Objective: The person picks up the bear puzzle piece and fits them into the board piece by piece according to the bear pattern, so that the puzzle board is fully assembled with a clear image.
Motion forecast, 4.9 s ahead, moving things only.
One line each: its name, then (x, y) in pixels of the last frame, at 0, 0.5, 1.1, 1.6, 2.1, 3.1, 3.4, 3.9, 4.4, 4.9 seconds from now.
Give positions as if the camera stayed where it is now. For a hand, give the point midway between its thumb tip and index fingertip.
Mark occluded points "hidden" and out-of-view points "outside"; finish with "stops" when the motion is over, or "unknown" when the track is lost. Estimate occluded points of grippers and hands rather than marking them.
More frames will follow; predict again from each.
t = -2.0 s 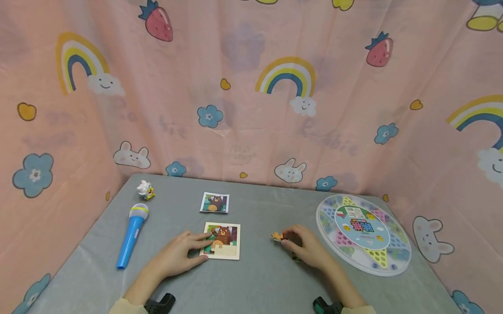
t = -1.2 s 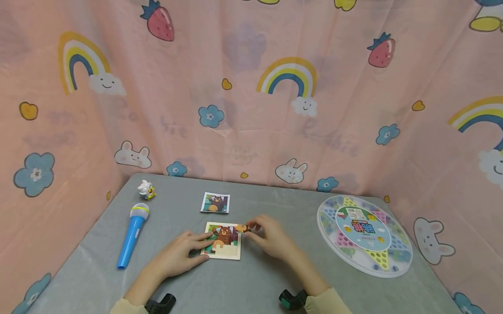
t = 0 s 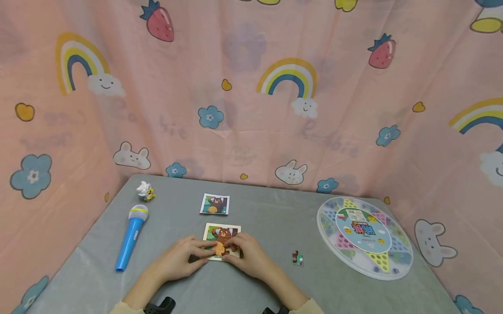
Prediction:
right hand: (230, 251) (230, 251) (231, 252) (232, 249) (264, 235) (311, 249) (309, 255) stops

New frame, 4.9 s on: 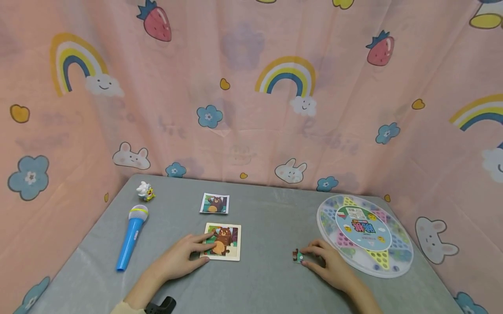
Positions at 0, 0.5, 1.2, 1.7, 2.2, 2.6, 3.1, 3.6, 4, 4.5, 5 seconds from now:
teal and brown puzzle piece: (298, 256) (298, 254) (300, 249) (299, 246) (275, 232) (251, 228) (233, 243) (232, 249) stops
right hand: (306, 256) (307, 254) (310, 250) (308, 245) (285, 232) (261, 229) (244, 243) (241, 249) stops

